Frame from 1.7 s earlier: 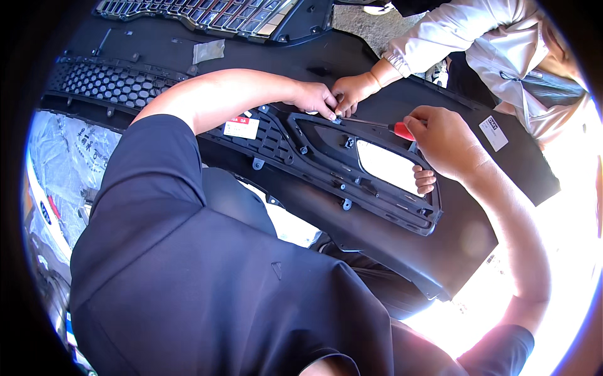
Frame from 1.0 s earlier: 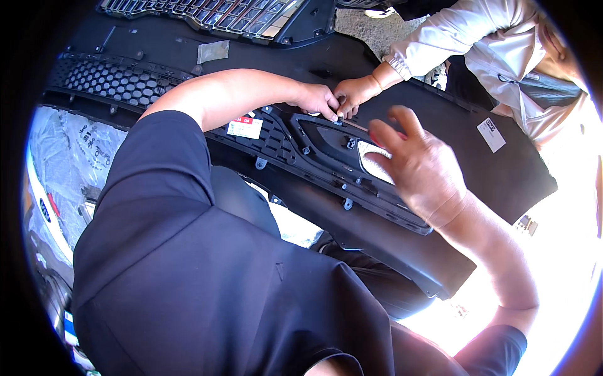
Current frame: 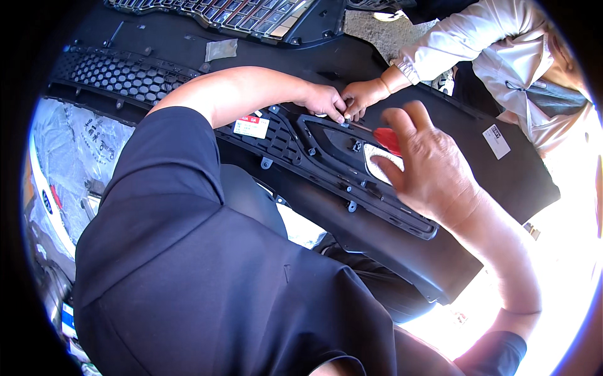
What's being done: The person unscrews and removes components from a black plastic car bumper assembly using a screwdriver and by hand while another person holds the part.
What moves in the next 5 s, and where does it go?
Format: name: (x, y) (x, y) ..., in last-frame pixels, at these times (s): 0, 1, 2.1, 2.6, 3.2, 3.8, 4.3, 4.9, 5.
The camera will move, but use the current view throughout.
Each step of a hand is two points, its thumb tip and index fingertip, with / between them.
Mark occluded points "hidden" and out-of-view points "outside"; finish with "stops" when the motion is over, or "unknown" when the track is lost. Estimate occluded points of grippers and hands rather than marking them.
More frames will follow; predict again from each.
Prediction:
red-handled screwdriver: (379, 134) (382, 139) (391, 134) (384, 136) (394, 143) (394, 140) (388, 136) (386, 136) (393, 138)
right hand: (382, 143)/(396, 137) (400, 161)/(406, 151) (412, 151)/(408, 137) (407, 156)/(402, 144) (393, 141)/(395, 153) (400, 154)/(399, 141) (401, 148)/(400, 136) (401, 154)/(399, 143) (400, 154)/(399, 145)

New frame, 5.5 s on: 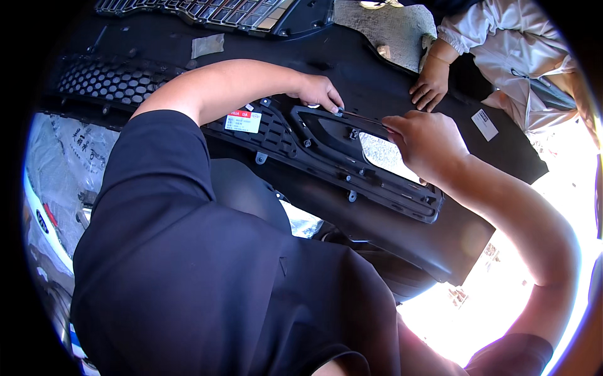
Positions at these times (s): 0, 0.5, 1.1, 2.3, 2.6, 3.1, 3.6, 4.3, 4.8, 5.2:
red-handled screwdriver: (386, 125) (383, 126) (387, 126) (468, 167) (487, 176) (474, 172) (449, 177) (443, 151) (466, 159) (459, 162)
small black screw with washer: hidden hidden hidden (391, 163) (401, 176) hidden hidden hidden (425, 173) (424, 174)
left hand: (335, 112)/(339, 110) (336, 112)/(342, 109) (333, 114)/(339, 112) (394, 159)/(400, 143) (409, 184)/(408, 152) (477, 162)/(465, 141) (422, 174)/(431, 153) (426, 175)/(437, 143) (428, 168)/(433, 135) (436, 174)/(436, 136)
right hand: (398, 137)/(391, 127) (403, 147)/(392, 130) (393, 132)/(389, 130) (471, 189)/(468, 164) (474, 200)/(481, 176) (457, 192)/(457, 168) (438, 201)/(434, 175) (432, 171)/(432, 149) (443, 190)/(435, 161) (440, 183)/(435, 165)

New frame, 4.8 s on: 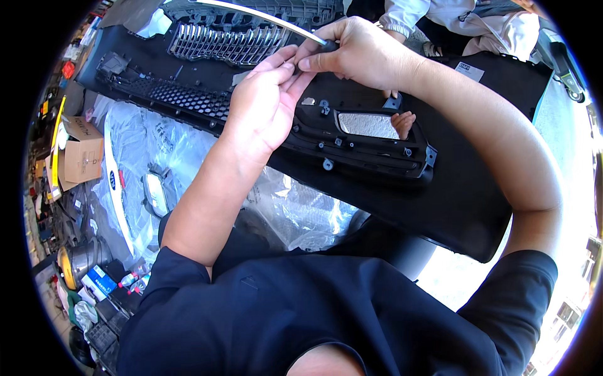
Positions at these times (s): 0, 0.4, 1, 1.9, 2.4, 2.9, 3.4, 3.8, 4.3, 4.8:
red-handled screwdriver: (320, 41) (327, 50) (323, 46) (332, 61) (336, 66) (336, 82) (348, 61) (350, 69) (339, 142) (340, 141)
small black screw with washer: (298, 69) (302, 72) (301, 69) (314, 84) (321, 92) (326, 107) (333, 84) (332, 91) (337, 162) (344, 163)
left hand: (288, 61)/(297, 48) (297, 61)/(305, 48) (298, 62)/(305, 44) (295, 53)/(299, 48) (259, 102)/(259, 102) (300, 160)/(312, 167) (325, 163)/(319, 169) (325, 164)/(309, 166) (332, 164)/(317, 165) (340, 167)/(324, 169)
right hand: (302, 66)/(305, 59) (313, 69)/(314, 65) (309, 67)/(313, 68) (332, 77)/(321, 64) (327, 92)/(328, 88) (329, 105)/(328, 97) (337, 84)/(340, 83) (333, 90)/(337, 89) (337, 160)/(338, 157) (342, 161)/(341, 159)

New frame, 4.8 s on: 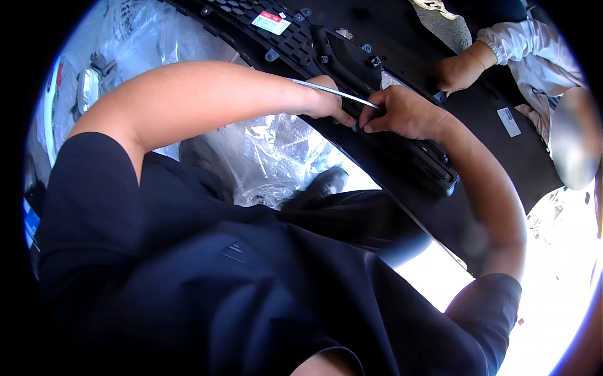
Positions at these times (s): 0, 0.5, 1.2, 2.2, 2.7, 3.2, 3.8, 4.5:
red-handled screwdriver: (376, 106) (375, 105) (365, 101) (373, 100) (460, 142) (453, 140) (442, 137) (424, 125)
right hand: (370, 130)/(366, 126) (372, 126)/(370, 121) (366, 124)/(364, 116) (364, 115)/(365, 111) (480, 164)/(459, 141) (476, 162)/(462, 141) (464, 149)/(448, 135) (444, 130)/(461, 102)

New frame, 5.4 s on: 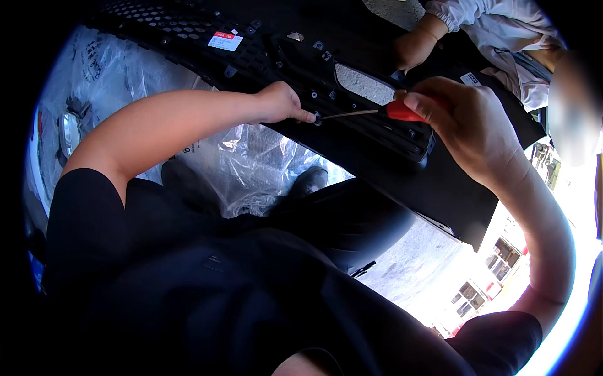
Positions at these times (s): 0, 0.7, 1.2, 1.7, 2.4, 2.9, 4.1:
red-handled screwdriver: (384, 111) (380, 118) (385, 127) (388, 116) (387, 127) (388, 126) (387, 131)
right hand: (420, 114)/(426, 98) (407, 137)/(413, 113) (400, 134)/(415, 126) (401, 107)/(404, 111) (401, 137)/(397, 111) (397, 141)/(396, 118) (397, 136)/(401, 121)

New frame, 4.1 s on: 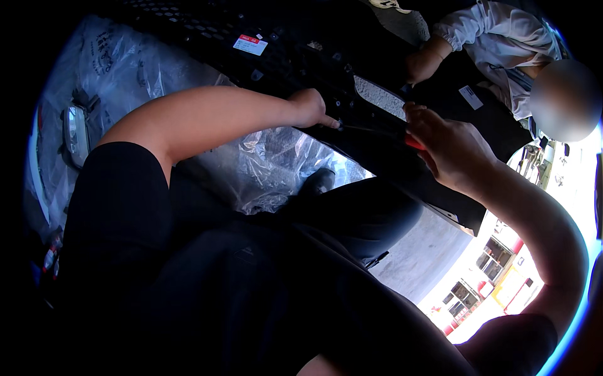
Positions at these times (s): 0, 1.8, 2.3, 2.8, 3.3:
red-handled screwdriver: (400, 137) (394, 135) (399, 227) (265, 182) (286, 194)
left hand: (336, 128)/(313, 124) (334, 128)/(315, 122) (316, 104)/(301, 105) (189, 194)/(179, 165) (204, 290)/(194, 270)
right hand: (413, 143)/(416, 131) (409, 135)/(409, 138) (412, 249)/(413, 219) (269, 184)/(272, 172) (277, 263)/(274, 245)

